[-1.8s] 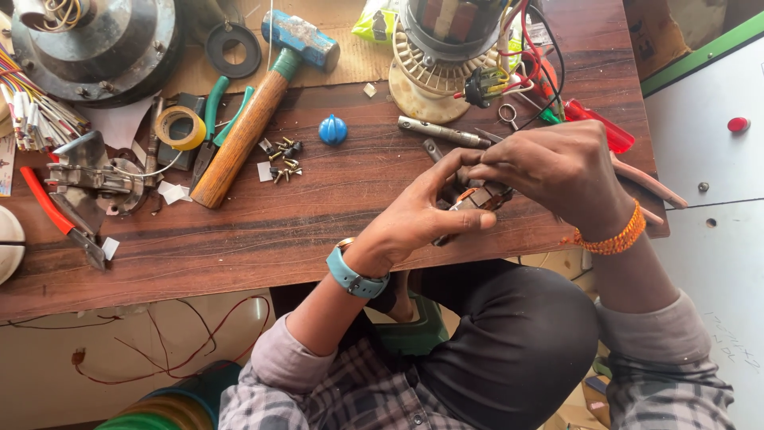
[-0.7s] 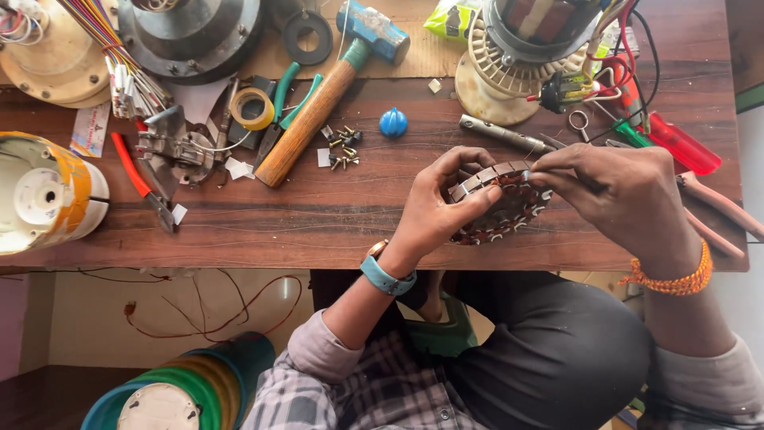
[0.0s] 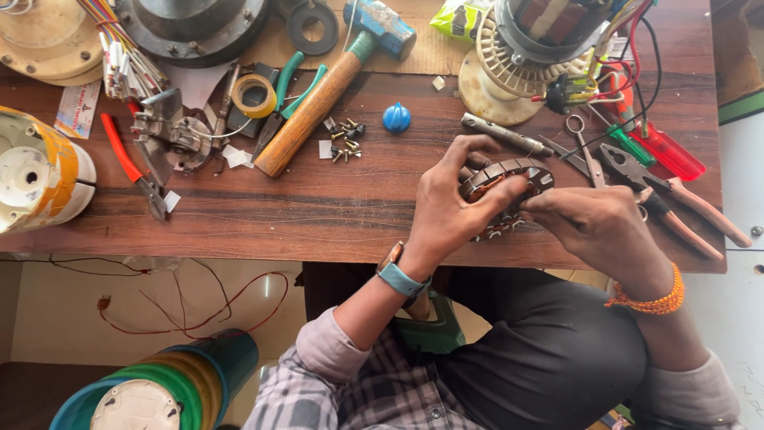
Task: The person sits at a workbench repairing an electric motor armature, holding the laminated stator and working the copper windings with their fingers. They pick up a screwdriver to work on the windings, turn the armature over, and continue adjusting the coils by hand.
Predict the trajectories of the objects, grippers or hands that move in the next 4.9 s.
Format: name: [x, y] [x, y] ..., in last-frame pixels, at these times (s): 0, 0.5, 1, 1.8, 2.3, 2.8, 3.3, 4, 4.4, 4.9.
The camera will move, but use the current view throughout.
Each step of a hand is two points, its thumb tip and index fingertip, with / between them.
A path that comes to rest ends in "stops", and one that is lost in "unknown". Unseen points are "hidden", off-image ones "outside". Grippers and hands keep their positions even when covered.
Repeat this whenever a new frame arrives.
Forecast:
round motor stator with copper windings: [506, 193] [507, 201] [506, 198] [520, 209] [531, 199] [530, 202] [544, 198] [534, 201] [540, 202] [465, 194]
thin copper wire strand: [523, 205] [553, 166] [521, 157] hidden hidden hidden hidden hidden hidden hidden
left hand: [519, 187]/[497, 150] [518, 189]/[505, 158] [514, 187]/[503, 158] [534, 195]/[505, 152] [559, 190]/[514, 158] [557, 194]/[533, 173] [550, 200]/[531, 176] [522, 199]/[509, 167] [542, 191]/[524, 158] [437, 175]/[432, 153]
right hand: [533, 211]/[532, 200] [567, 170]/[569, 162] [530, 148]/[526, 143] [496, 168]/[515, 151] [515, 172]/[526, 152] [526, 188]/[557, 172] [574, 202]/[568, 205] [563, 220]/[551, 223] [634, 251]/[625, 247] [590, 322]/[577, 310]

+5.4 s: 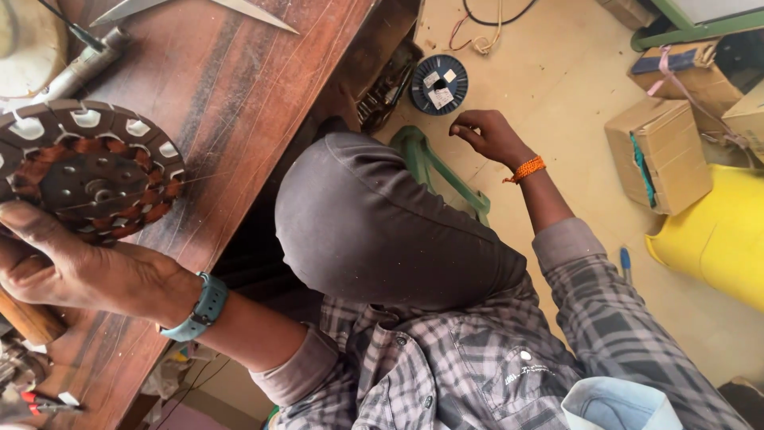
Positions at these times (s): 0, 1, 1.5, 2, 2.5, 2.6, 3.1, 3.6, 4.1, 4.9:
round motor stator with copper windings: [86, 173] [99, 172] [100, 165] [129, 136] [91, 148] [85, 152] [75, 163] [131, 142] [156, 137] [171, 124]
thin copper wire strand: [209, 177] [205, 172] [225, 152] hidden hidden hidden hidden hidden hidden hidden
left hand: [20, 210]/[20, 215] [44, 224]/[44, 219] [57, 213]/[12, 220] [72, 144]/[18, 143] [51, 144]/outside [48, 148]/outside [48, 156]/[0, 146] [94, 154]/[42, 98] [87, 150]/[58, 73] [120, 129]/[125, 124]
right hand: [445, 126]/[444, 127] [614, 170]/[601, 166] [644, 150]/[647, 157] [512, 72]/[506, 62] [178, 150]/[177, 122] [174, 146]/[192, 129] outside [18, 104]/[10, 85] [9, 123]/outside [107, 101]/[91, 100]

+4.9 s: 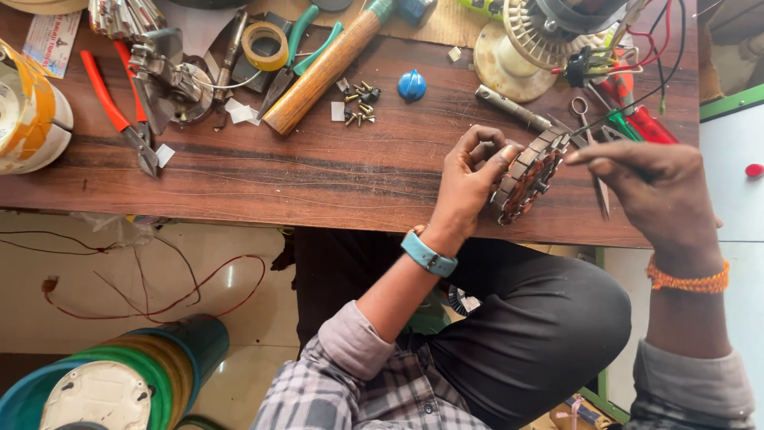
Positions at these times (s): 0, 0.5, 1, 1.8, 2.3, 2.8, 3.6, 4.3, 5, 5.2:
round motor stator with copper windings: [530, 176] [536, 167] [547, 161] [553, 166] [552, 164] [552, 165] [555, 170] [555, 169] [561, 162] [571, 151]
left hand: [509, 147]/[502, 144] [500, 138]/[496, 142] [508, 127]/[503, 133] [518, 123]/[511, 129] [519, 124]/[513, 128] [514, 145]/[509, 150] [531, 164]/[526, 167] [528, 166]/[523, 169] [566, 178]/[541, 133] [562, 168]/[542, 113]
right hand: [588, 164]/[577, 153] [581, 138]/[561, 134] [591, 140]/[566, 138] [596, 131]/[563, 124] [608, 158]/[572, 150] [613, 222]/[593, 204] [571, 147]/[561, 117] [572, 143]/[566, 112] [584, 152]/[583, 112] [576, 177]/[598, 147]

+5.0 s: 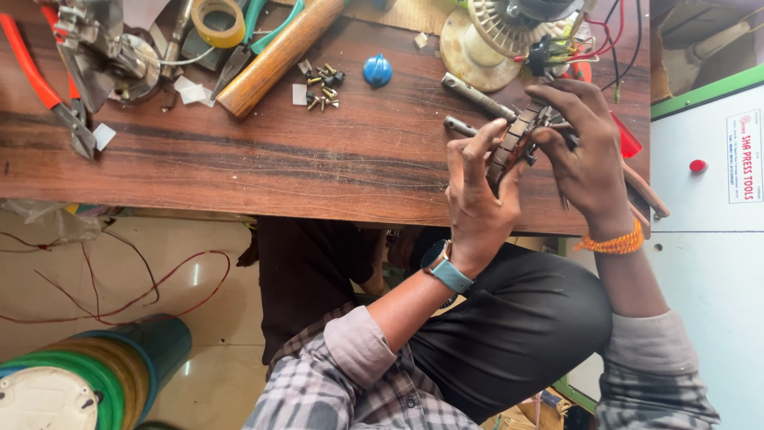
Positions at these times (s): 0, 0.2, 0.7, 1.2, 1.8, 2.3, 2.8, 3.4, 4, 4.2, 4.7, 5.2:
round motor stator with copper windings: [516, 146] [526, 135] [524, 136] [501, 143] [475, 141] [477, 141] [478, 140] [485, 141] [462, 147] [467, 148] [440, 134] [453, 143]
thin copper wire strand: hidden hidden hidden hidden [506, 167] [506, 167] [490, 202] [485, 218] hidden hidden hidden hidden
left hand: [522, 164]/[496, 115] [518, 154]/[497, 95] [526, 152]/[487, 85] [491, 140]/[483, 110] [465, 116]/[462, 75] [474, 118]/[468, 90] [478, 121]/[472, 91] [498, 124]/[488, 82] [469, 129]/[464, 101] [477, 129]/[472, 101] [444, 108]/[440, 93] [474, 103]/[464, 87]
right hand: [536, 134]/[537, 96] [529, 160]/[551, 132] [559, 123]/[552, 130] [540, 153]/[533, 148] [523, 164]/[517, 154] [525, 165]/[516, 158] [511, 214]/[500, 199] [516, 227]/[493, 217] [581, 244]/[573, 232] [609, 246]/[594, 232] [466, 342]/[464, 338] [402, 409]/[404, 405]

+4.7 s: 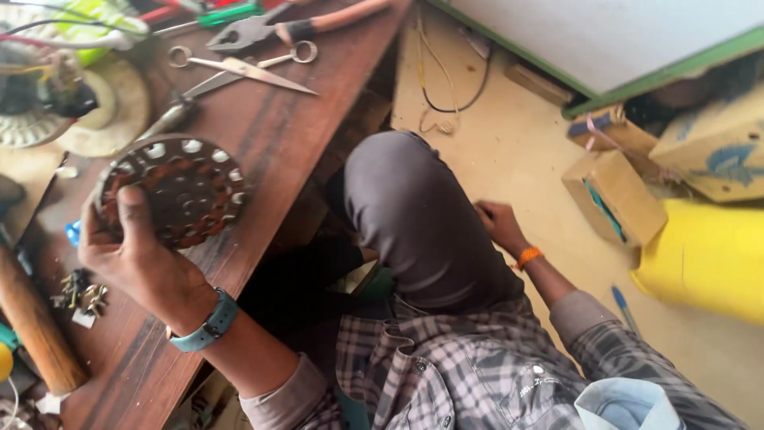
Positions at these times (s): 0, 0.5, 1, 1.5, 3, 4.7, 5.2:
round motor stator with copper windings: [171, 191] [167, 200] [145, 214] [113, 245] [138, 200] [111, 301] hidden
left hand: [129, 186]/[115, 178] [99, 184]/[90, 173] [68, 213]/[50, 190] [22, 242]/[18, 216] [85, 210]/[55, 218] [61, 315]/[79, 295] unknown
right hand: [467, 202]/[464, 200] [496, 285]/[498, 277] [484, 328]/[487, 321] [498, 345]/[501, 337] [561, 249]/[548, 245] [533, 214]/[526, 225] [496, 127]/[499, 129]

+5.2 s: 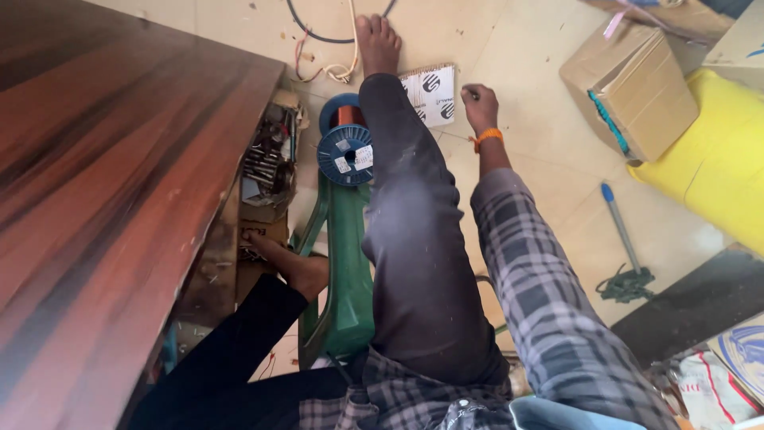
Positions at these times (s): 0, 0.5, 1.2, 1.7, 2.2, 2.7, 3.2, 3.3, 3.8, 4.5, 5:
printed white cardboard piece: [429, 97] [487, 112] [664, 157] outside outside outside stops
right hand: [446, 63]/[454, 56] [374, 52]/[400, 5] [496, 125]/[516, 72] outside outside outside outside outside outside outside outside

